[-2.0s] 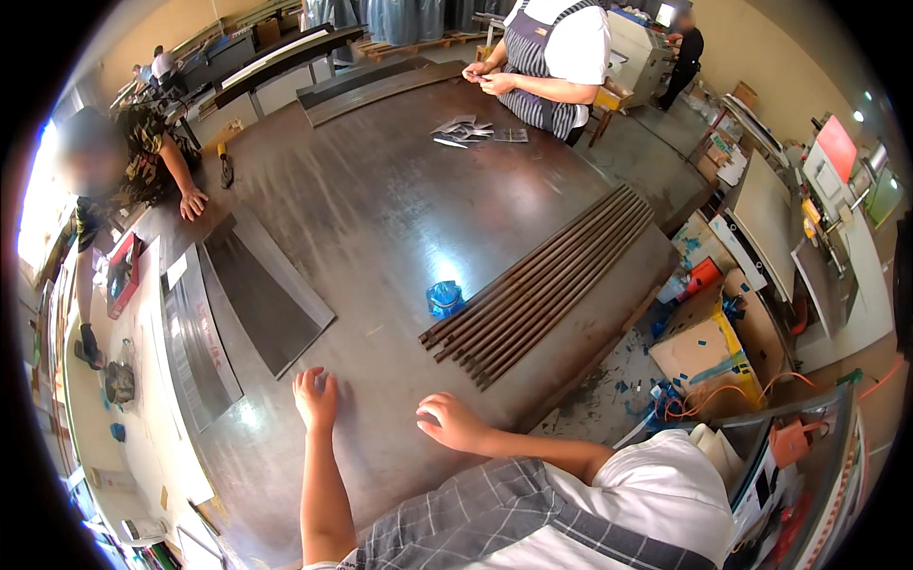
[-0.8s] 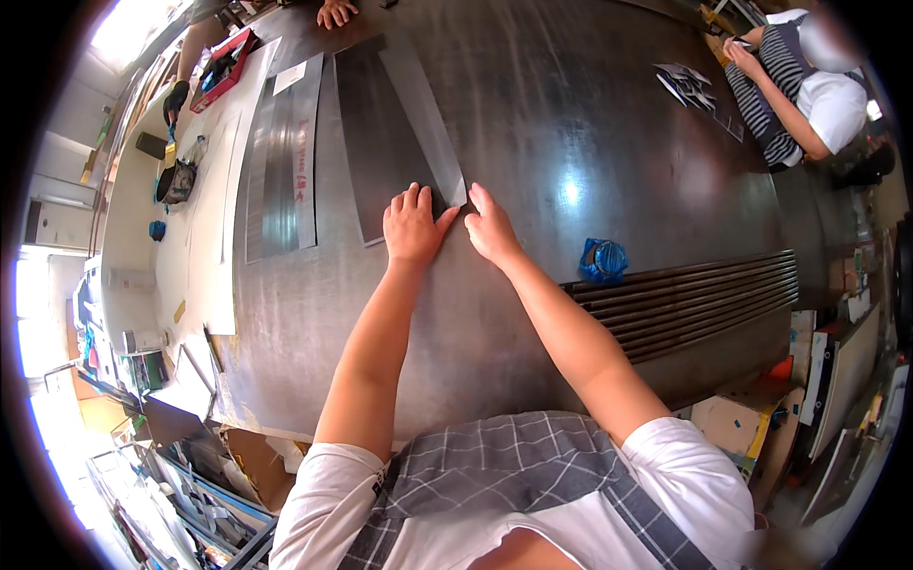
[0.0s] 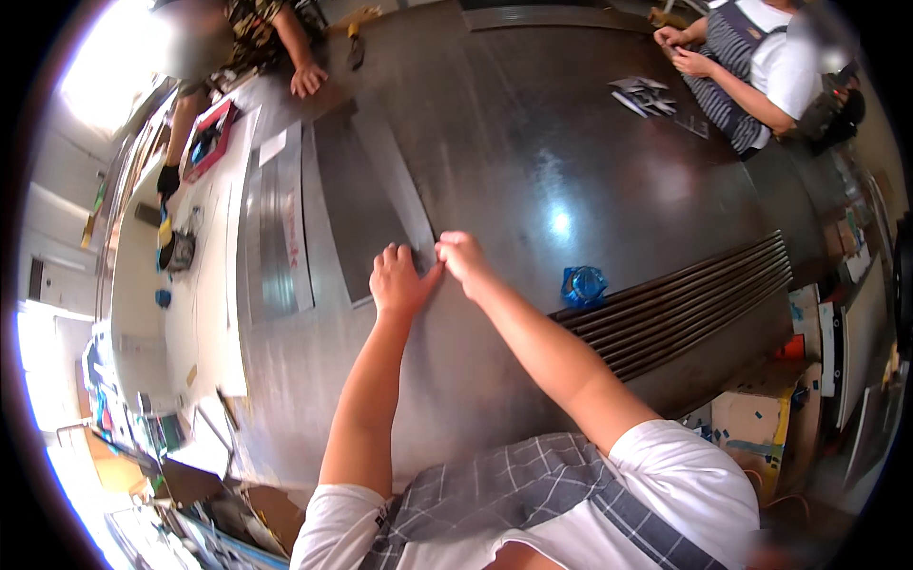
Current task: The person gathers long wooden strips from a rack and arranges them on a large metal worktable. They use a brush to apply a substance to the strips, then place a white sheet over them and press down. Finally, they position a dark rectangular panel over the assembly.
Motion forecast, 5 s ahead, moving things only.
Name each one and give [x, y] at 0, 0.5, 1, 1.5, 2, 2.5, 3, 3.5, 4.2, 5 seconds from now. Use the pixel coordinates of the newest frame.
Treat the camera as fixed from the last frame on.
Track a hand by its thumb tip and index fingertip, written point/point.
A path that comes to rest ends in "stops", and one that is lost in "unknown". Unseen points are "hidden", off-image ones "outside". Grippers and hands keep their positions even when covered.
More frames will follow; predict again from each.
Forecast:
stack of dark printed sheets: [371, 192] [367, 199] [339, 218] [364, 346] [382, 489] [603, 477] [709, 390] [705, 374] [748, 362] [743, 353]
dark sheet with white back: hidden hidden hidden hidden hidden hidden hidden hidden [732, 364] [756, 370]
left hand: [435, 266]/[405, 254] [409, 272]/[383, 262] [335, 334]/[365, 320] [349, 465]/[344, 458] outside/[342, 561] [466, 543]/[463, 516] [604, 444]/[592, 435] [611, 441]/[595, 422] [646, 416]/[638, 404] [676, 396]/[673, 381]
right hand: [441, 250]/[442, 254] [431, 241]/[440, 241] [385, 276]/[393, 282] [429, 381]/[420, 388] [422, 386]/[425, 383] [658, 455]/[657, 444] [733, 397]/[736, 391] [755, 388]/[750, 395] [777, 299]/[771, 303] [808, 343]/[807, 343]

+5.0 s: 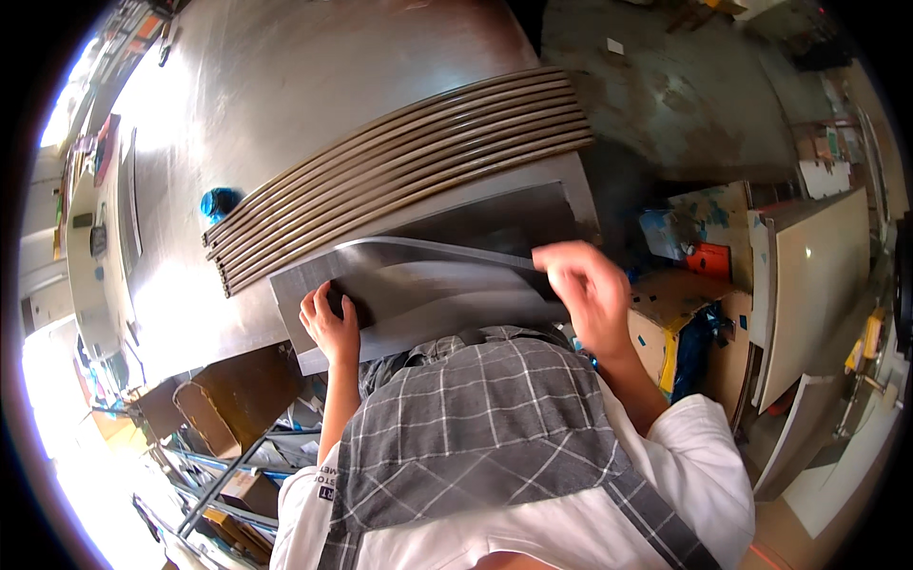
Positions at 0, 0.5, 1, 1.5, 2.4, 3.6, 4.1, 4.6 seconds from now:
stack of dark printed sheets: [456, 256] [432, 281] stops
dark sheet with white back: [435, 288] [425, 282] [416, 260] [418, 268] [432, 258] [386, 143] [403, 58] [411, 53]
left hand: [341, 301]/[324, 284] [320, 263]/[327, 250] [330, 265]/[327, 259] [329, 289]/[329, 282] [322, 311]/[322, 303] [190, 248]/[191, 231] [291, 128]/[282, 133] [290, 121]/[290, 114]
right hand: [551, 262]/[547, 260] [573, 276]/[569, 272] [552, 178]/[552, 185] [547, 178]/[548, 184] [538, 176]/[538, 180] [622, 77]/[614, 69] [560, 43]/[560, 46] [568, 69]/[570, 70]

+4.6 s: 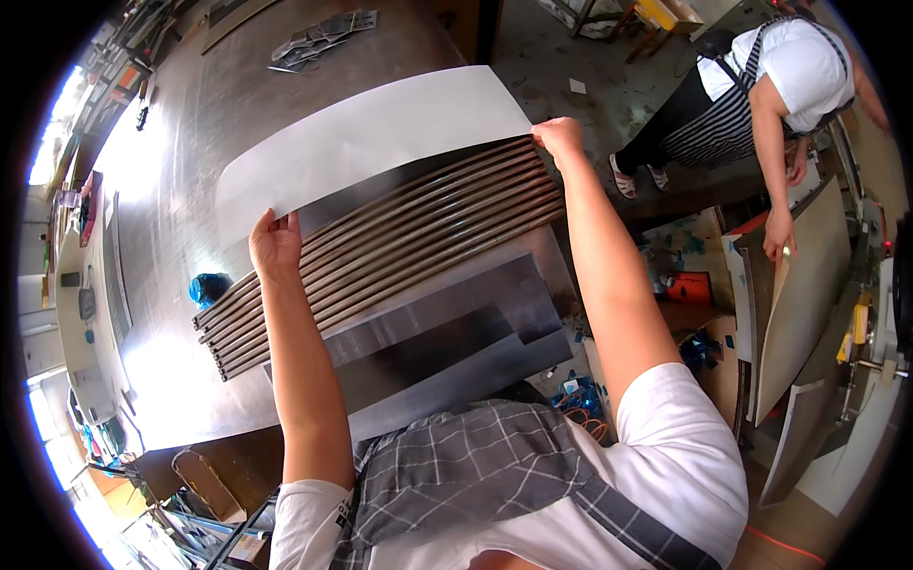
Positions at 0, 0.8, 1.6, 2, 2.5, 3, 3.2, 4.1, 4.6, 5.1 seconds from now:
dark sheet with white back: [378, 135] [372, 154] [361, 164] [363, 163] [365, 158] [377, 169] stops
left hand: [267, 210]/[266, 202] [274, 234]/[271, 232] [261, 265]/[259, 270] [260, 267]/[258, 270] [347, 214]/[344, 204] [384, 303]/[379, 289] [421, 352]/[414, 335] [385, 346]/[376, 322] [343, 348]/[345, 339] [316, 381]/[316, 374]
right hand: [532, 131]/[534, 132] [530, 136]/[533, 135] [538, 131]/[540, 132] [536, 130]/[539, 131] [400, 205]/[402, 168] [552, 205]/[556, 203] [534, 261]/[537, 245] [523, 353]/[515, 349] [541, 266]/[538, 263] [530, 253]/[529, 253]

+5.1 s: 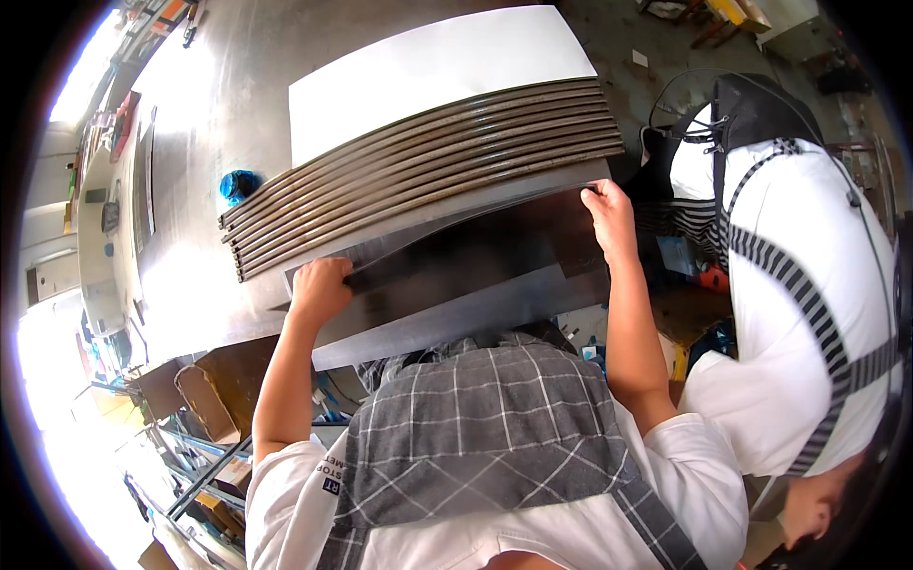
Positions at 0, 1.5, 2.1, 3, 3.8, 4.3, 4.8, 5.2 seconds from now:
dark sheet with white back: [454, 259] [423, 46] [430, 74] [440, 87] [438, 72] stops
left hand: [338, 287]/[339, 280] [275, 93]/[269, 102] [332, 120]/[320, 117] [305, 164]/[304, 170] [295, 149]/[291, 159] [316, 118]/[302, 116] [391, 112]/[382, 98] [430, 231]/[424, 207]
right hand: [583, 190]/[581, 191] [616, 14]/[613, 6] [600, 64]/[598, 63] [599, 101]/[603, 103] [591, 56]/[594, 61] [549, 32]/[555, 23] [545, 58]/[566, 42] [571, 161]/[571, 148]

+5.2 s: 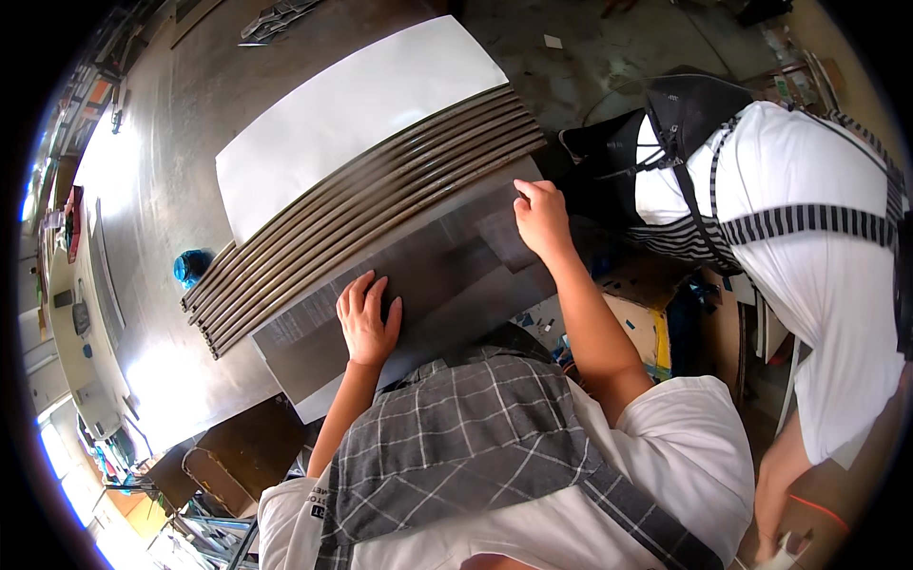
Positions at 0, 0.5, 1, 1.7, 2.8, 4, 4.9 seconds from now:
dark sheet with white back: [414, 292] [421, 308] [415, 328] [415, 336] [424, 384] [377, 136] [366, 139]
left hand: [395, 301]/[384, 279] [399, 314]/[387, 292] [321, 323]/[324, 302] [311, 378]/[312, 370] [297, 464]/[299, 455] [285, 231]/[266, 232] [255, 256]/[254, 257]
right hand: [521, 198]/[519, 183] [513, 213]/[518, 200] [526, 302]/[522, 295] [524, 238]/[537, 249] [548, 273]/[552, 276] [543, 118]/[542, 117] [542, 116]/[543, 114]

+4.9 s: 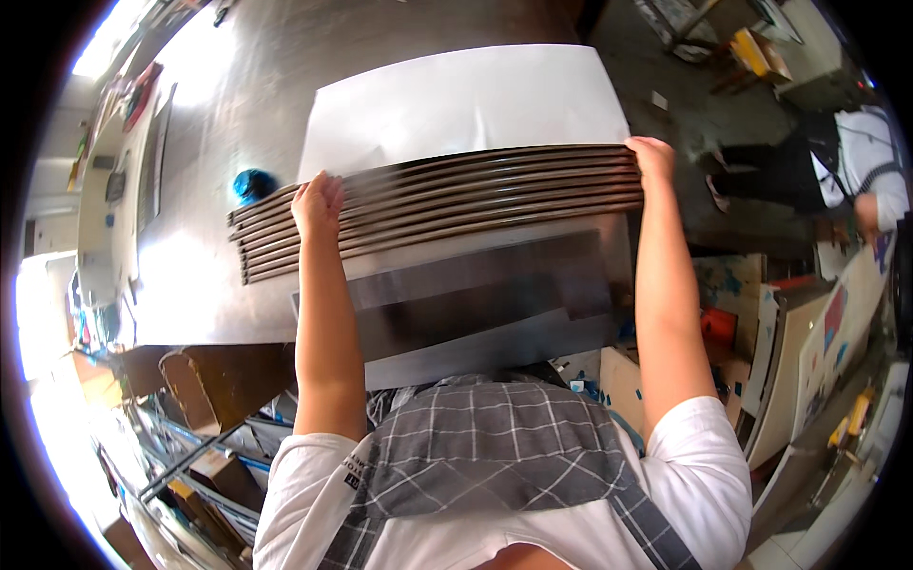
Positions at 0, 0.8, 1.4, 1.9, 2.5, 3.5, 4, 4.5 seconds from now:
left hand: [323, 173]/[321, 175] [317, 194]/[312, 198] [451, 171]/[448, 155] [357, 198]/[343, 186] [466, 293]/[465, 270] [476, 299]/[477, 275] unknown
right hand: [625, 139]/[626, 138] [627, 138]/[630, 140] [481, 169]/[484, 140] [628, 186]/[640, 171] [593, 247]/[604, 226] [597, 223]/[593, 230] [600, 220]/[595, 224] [598, 225]/[600, 223]

